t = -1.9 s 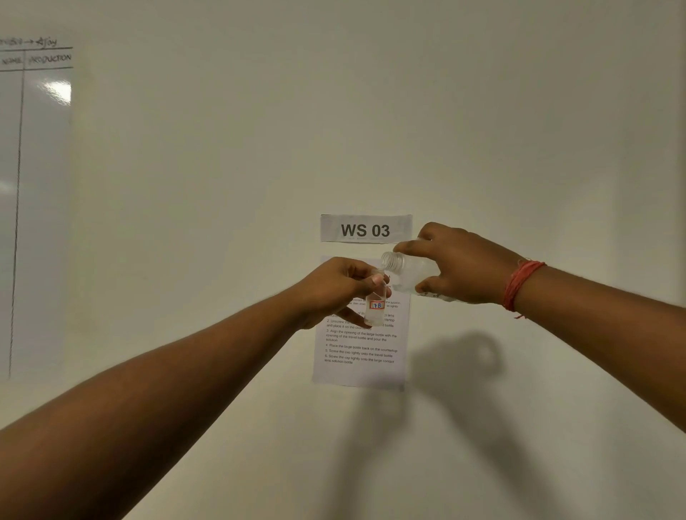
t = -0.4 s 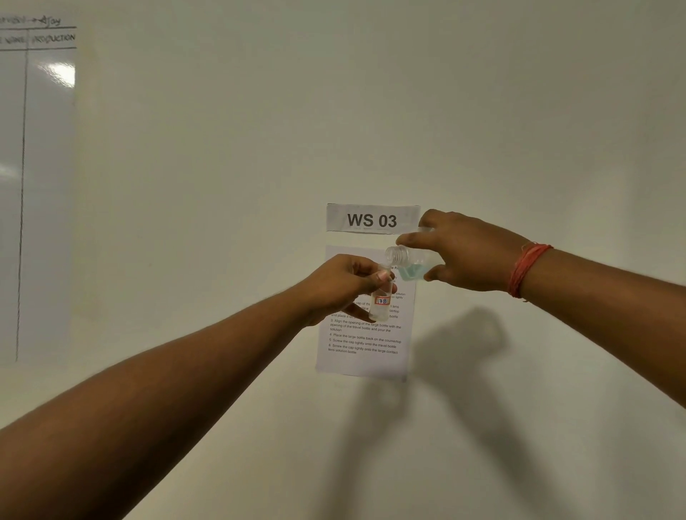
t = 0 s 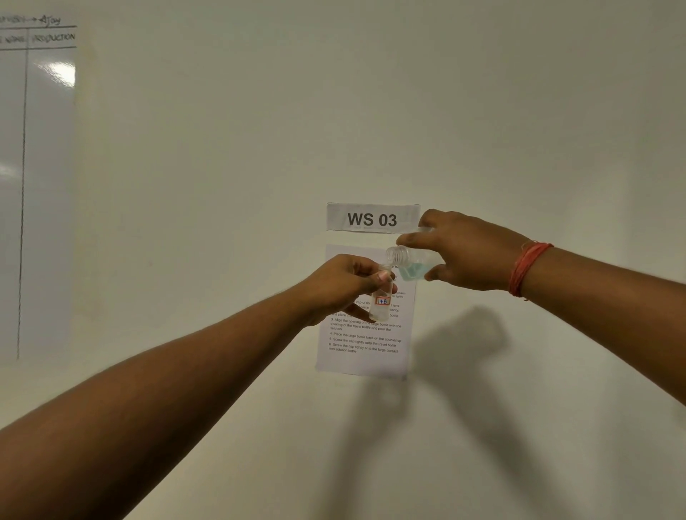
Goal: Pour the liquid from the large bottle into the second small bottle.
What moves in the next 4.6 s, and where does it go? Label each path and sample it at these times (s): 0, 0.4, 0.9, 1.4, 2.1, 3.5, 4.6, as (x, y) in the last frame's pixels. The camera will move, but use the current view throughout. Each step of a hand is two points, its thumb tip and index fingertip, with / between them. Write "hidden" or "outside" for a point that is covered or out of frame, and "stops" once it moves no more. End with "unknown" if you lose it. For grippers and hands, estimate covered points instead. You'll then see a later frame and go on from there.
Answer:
right hand: (424, 274)/(395, 234) (423, 276)/(396, 236) (423, 276)/(392, 239) (420, 278)/(389, 241) (418, 280)/(388, 243) stops

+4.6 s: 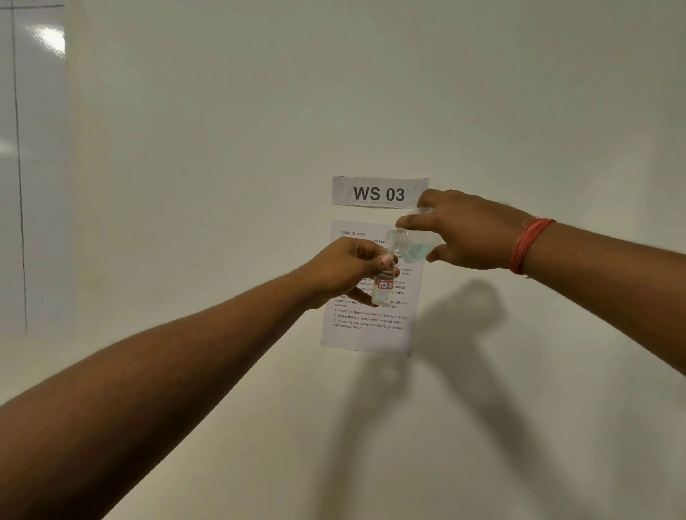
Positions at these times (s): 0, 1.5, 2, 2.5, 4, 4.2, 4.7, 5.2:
large clear solution bottle: (431, 238) (431, 239) (431, 239) (428, 239) (429, 255) (431, 284) (434, 416) outside
small clear bottle: (384, 281) (384, 283) (383, 282) (382, 283) (382, 297) (391, 317) (382, 429) outside
left hand: (389, 256)/(395, 267) (390, 257)/(394, 267) (389, 257)/(394, 267) (386, 257)/(392, 269) (387, 271)/(392, 283) (393, 295)/(397, 303) (386, 412)/(393, 410) outside
right hand: (426, 257)/(394, 220) (425, 258)/(393, 219) (425, 259)/(394, 220) (423, 259)/(391, 219) (425, 274)/(397, 231) (425, 300)/(403, 255) (421, 407)/(426, 359) outside

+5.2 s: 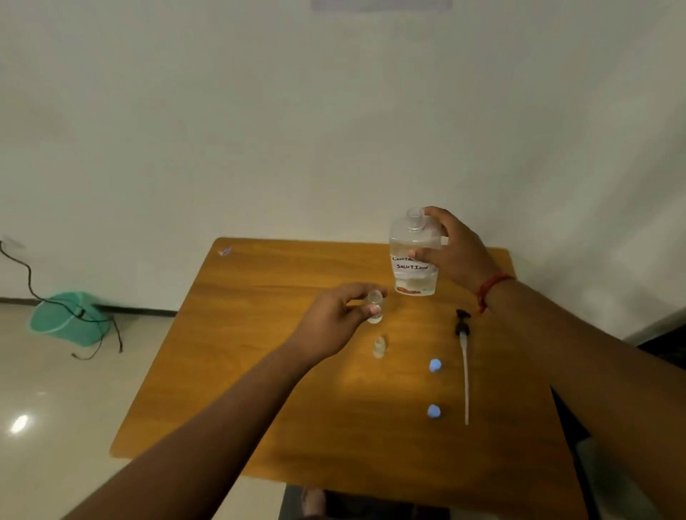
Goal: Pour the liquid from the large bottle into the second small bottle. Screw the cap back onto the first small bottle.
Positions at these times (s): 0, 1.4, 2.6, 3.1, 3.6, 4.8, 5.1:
large clear solution bottle: (415, 254) (387, 294) (386, 296) (386, 296) (386, 296) hidden hidden
small clear bottle: (374, 307) (375, 412) (375, 412) (375, 412) (375, 412) hidden hidden
small clear bottle: (379, 346) (379, 346) (379, 346) (379, 345) (384, 343) outside outside
small blue cap: (435, 366) (435, 366) (430, 362) (434, 371) (422, 351) outside outside
left hand: (374, 305)/(384, 291) (372, 418)/(379, 399) (372, 361)/(367, 336) (378, 357)/(382, 340) (385, 351)/(386, 339) outside outside
right hand: (409, 254)/(421, 213) (383, 301)/(389, 267) (432, 372)/(429, 360) (439, 381)/(434, 375) (425, 359)/(423, 355) outside outside

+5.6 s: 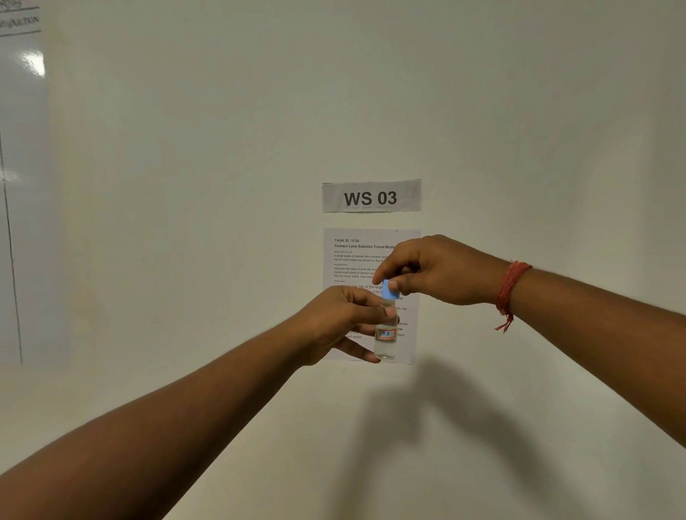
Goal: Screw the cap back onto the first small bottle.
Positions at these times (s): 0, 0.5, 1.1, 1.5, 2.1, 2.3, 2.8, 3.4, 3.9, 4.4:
small clear bottle: (386, 330) (383, 334) (385, 343) (391, 344) (394, 342) (394, 342) (394, 343) (391, 345) (395, 348) (395, 351)
small blue cap: (389, 289) (384, 301) (388, 309) (392, 311) (395, 311) (395, 310) (395, 310) (392, 311) (395, 315) (396, 318)
left hand: (392, 314)/(394, 317) (389, 317)/(392, 318) (392, 325)/(398, 328) (394, 325)/(401, 326) (398, 323)/(404, 322) (398, 321)/(405, 323) (396, 323)/(404, 325) (394, 326)/(402, 327) (399, 329)/(406, 331) (400, 332)/(408, 334)
right hand: (388, 283)/(373, 280) (382, 296)/(366, 289) (380, 303)/(379, 298) (379, 298)/(377, 292) (380, 294)/(375, 286) (387, 296)/(378, 293) (387, 295)/(373, 290) (397, 300)/(374, 289) (392, 301)/(376, 289) (387, 304)/(380, 299)

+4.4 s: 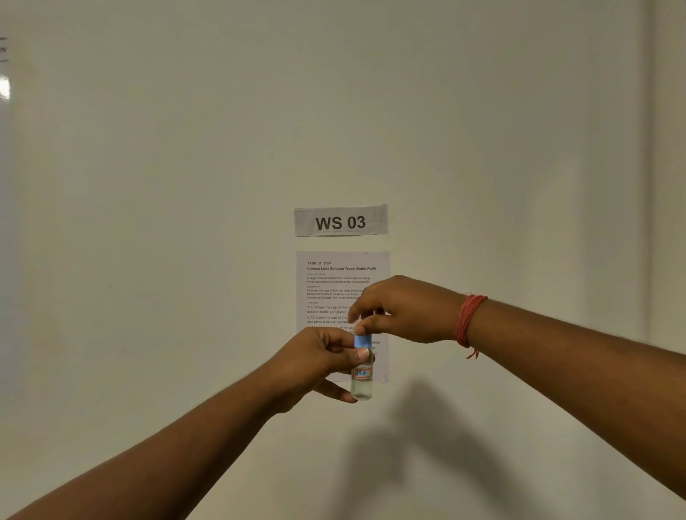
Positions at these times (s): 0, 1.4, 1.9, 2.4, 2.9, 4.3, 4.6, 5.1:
small clear bottle: (362, 371) (364, 370) (364, 371) (363, 379) (367, 466) outside outside outside
small blue cap: (362, 339) (363, 338) (363, 340) (363, 349) (367, 439) outside outside outside
left hand: (366, 352)/(374, 353) (366, 351)/(373, 351) (364, 353)/(373, 350) (365, 362)/(373, 357) (368, 456)/(373, 447) outside outside outside
right hand: (354, 326)/(348, 321) (358, 327)/(349, 328) (358, 325)/(355, 332) (360, 333)/(358, 342) (363, 430)/(359, 432) outside outside outside

